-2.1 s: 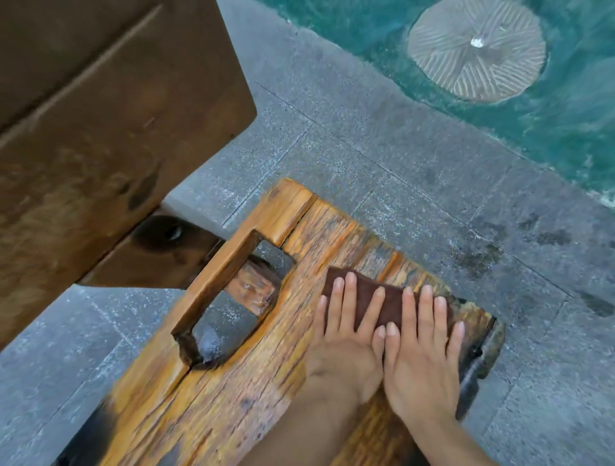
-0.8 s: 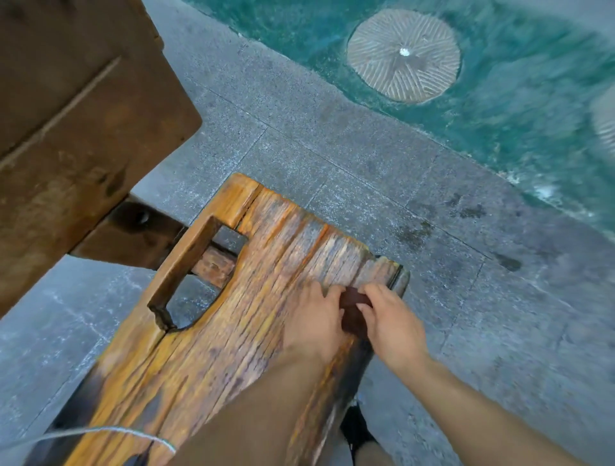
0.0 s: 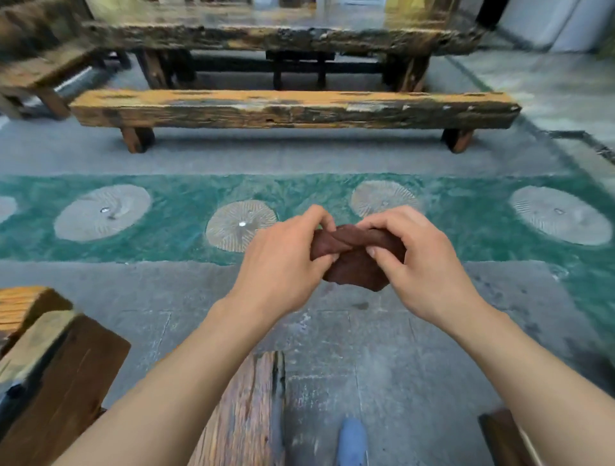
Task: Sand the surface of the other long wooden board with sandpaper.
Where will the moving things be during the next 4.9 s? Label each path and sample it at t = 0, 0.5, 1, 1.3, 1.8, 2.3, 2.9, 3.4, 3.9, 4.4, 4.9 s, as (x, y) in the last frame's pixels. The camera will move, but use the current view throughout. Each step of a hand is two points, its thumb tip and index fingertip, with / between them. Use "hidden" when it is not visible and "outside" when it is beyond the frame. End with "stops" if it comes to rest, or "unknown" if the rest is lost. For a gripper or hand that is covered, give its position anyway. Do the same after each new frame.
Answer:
brown sanding cloth: (356, 256) (561, 132) outside outside outside outside outside outside outside outside outside
left hand: (339, 256)/(334, 232) (545, 125)/(549, 109) (608, 77)/(602, 64) outside outside outside outside outside outside outside outside
right hand: (374, 254)/(355, 230) (588, 131)/(578, 103) outside outside outside outside outside outside outside outside outside

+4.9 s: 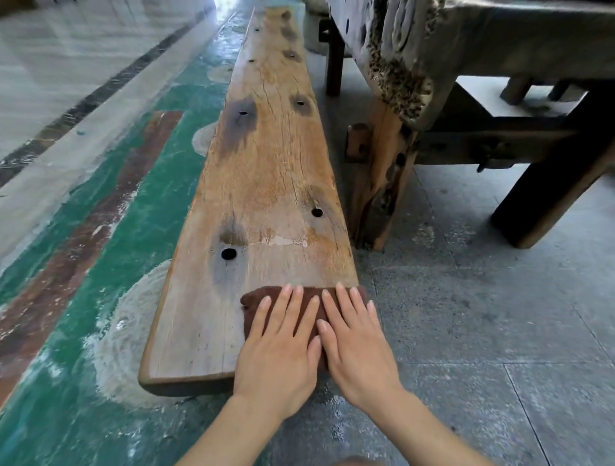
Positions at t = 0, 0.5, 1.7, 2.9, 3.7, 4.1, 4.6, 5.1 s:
brown sanding cloth: (307, 315) (301, 257) (220, 288) (248, 189) (289, 249) (291, 220) (292, 167) (294, 150)
left hand: (318, 337)/(309, 306) (308, 263)/(308, 238) (225, 296)/(226, 259) (255, 194)/(252, 177) (284, 253)/(294, 233) (289, 230)/(292, 225) (293, 170)/(293, 150) (295, 149)/(298, 139)
right hand: (325, 321)/(327, 284) (314, 257)/(319, 233) (229, 287)/(244, 251) (264, 186)/(267, 169) (299, 255)/(319, 239) (301, 218)/(313, 206) (305, 172)/(313, 156) (301, 148)/(310, 139)

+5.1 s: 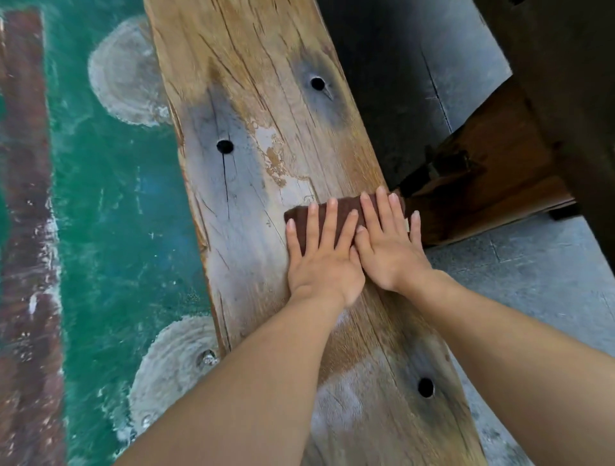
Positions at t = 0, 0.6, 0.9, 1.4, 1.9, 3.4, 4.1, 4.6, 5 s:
brown sanding cloth: (346, 228) (303, 317) (290, 363) (291, 361) (291, 352) (225, 83) (299, 208) (351, 271) (329, 164)
left hand: (354, 237)/(350, 204) (309, 351)/(300, 305) (290, 403)/(289, 352) (292, 399)/(293, 351) (293, 379)/(290, 333) (227, 91)/(220, 59) (306, 223)/(302, 183) (352, 318)/(349, 289) (333, 186)/(339, 153)
right hand: (360, 226)/(365, 193) (315, 321)/(325, 278) (303, 376)/(316, 324) (303, 365)/(319, 320) (301, 354)/(315, 309) (235, 83)/(244, 57) (313, 211)/(328, 177) (362, 268)/(377, 236) (341, 163)/(353, 137)

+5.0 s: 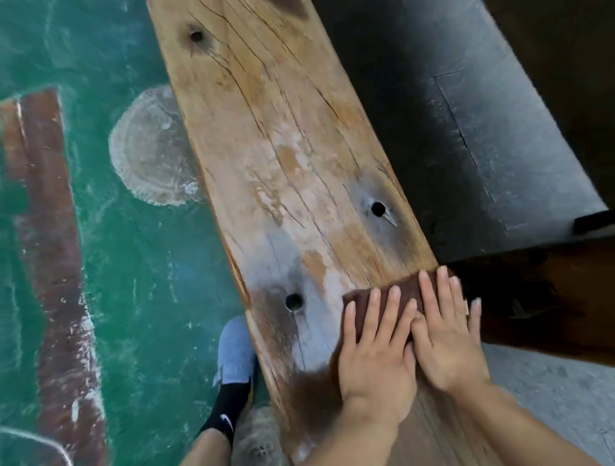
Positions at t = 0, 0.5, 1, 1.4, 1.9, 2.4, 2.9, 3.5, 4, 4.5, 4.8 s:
brown sanding cloth: (404, 309) (335, 164) (311, 121) (257, 169) (276, 272) (249, 179) (223, 89) (213, 58) (209, 24) (247, 55) (288, 101)
left hand: (414, 341)/(414, 298) (341, 181)/(336, 146) (316, 135)/(310, 102) (266, 190)/(253, 152) (278, 311)/(276, 276) (246, 205)/(248, 181) (219, 101)/(219, 72) (215, 66)/(210, 36) (211, 32)/(207, 4) (253, 70)/(243, 33) (293, 116)/(287, 81)
right hand: (420, 312)/(425, 271) (343, 160)/(349, 135) (317, 115)/(325, 93) (267, 168)/(274, 135) (282, 270)/(292, 232) (255, 177)/(264, 145) (235, 92)/(239, 62) (221, 53)/(225, 29) (214, 19)/(223, 1) (257, 55)/(266, 31) (299, 102)/(311, 76)

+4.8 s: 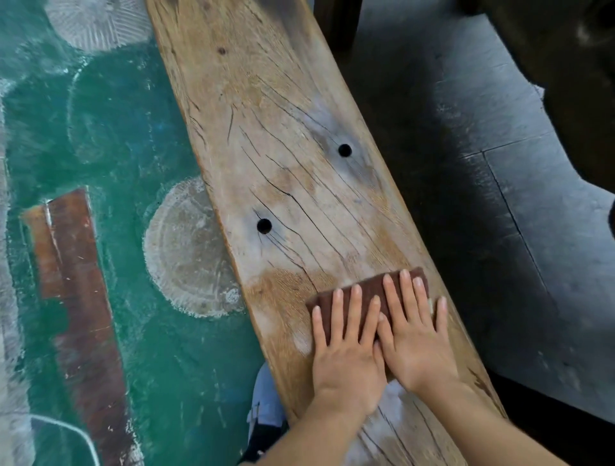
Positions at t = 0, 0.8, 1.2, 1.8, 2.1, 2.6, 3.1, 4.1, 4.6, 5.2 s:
brown sanding cloth: (372, 311) (408, 322) (350, 203) (279, 95) (275, 93) (240, 151) (251, 221) (212, 77) (212, 60) (305, 139)
left hand: (380, 333)/(372, 292) (407, 353)/(409, 318) (355, 226)/(354, 196) (282, 105)/(275, 75) (276, 103)/(271, 73) (245, 168)/(233, 132) (255, 251)/(252, 225) (214, 91)/(205, 57) (214, 70)/(203, 39) (311, 157)/(303, 122)
right hand: (384, 310)/(394, 276) (419, 314)/(427, 287) (358, 202)/(366, 177) (282, 90)/(291, 67) (277, 90)/(287, 66) (248, 149)/(254, 118) (255, 219)/(265, 187) (218, 76)/(225, 50) (217, 56)/(222, 31) (314, 135)/(324, 111)

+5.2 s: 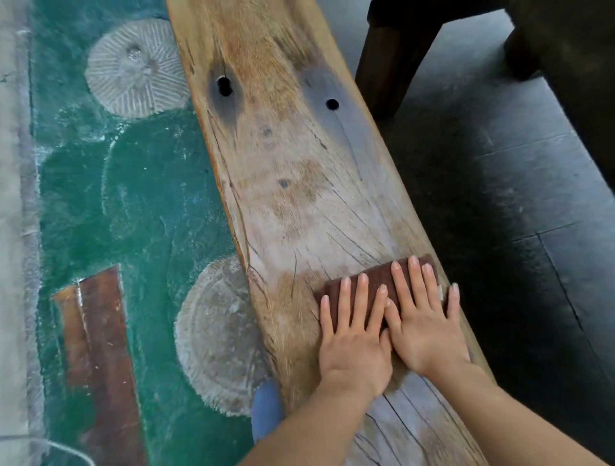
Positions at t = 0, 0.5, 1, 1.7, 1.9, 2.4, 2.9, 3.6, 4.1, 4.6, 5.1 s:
brown sanding cloth: (380, 299) (390, 271) (330, 125) (293, 132) (272, 165) (261, 197) (231, 104) (225, 49) (272, 109) (311, 151) (293, 63)
left hand: (386, 320)/(378, 281) (396, 303)/(391, 272) (338, 136)/(331, 102) (298, 144)/(291, 110) (278, 183)/(271, 151) (263, 226)/(263, 203) (229, 120)/(220, 85) (225, 55)/(220, 29) (276, 122)/(268, 89) (320, 173)/(314, 139) (297, 75)/(291, 41)
right hand: (391, 298)/(400, 263) (400, 273)/(407, 241) (339, 116)/(348, 94) (300, 125)/(309, 98) (282, 162)/(291, 131) (265, 194)/(276, 166) (239, 104)/(244, 77) (233, 46)/(239, 23) (281, 105)/(288, 80) (321, 146)/(332, 124) (301, 59)/(309, 42)

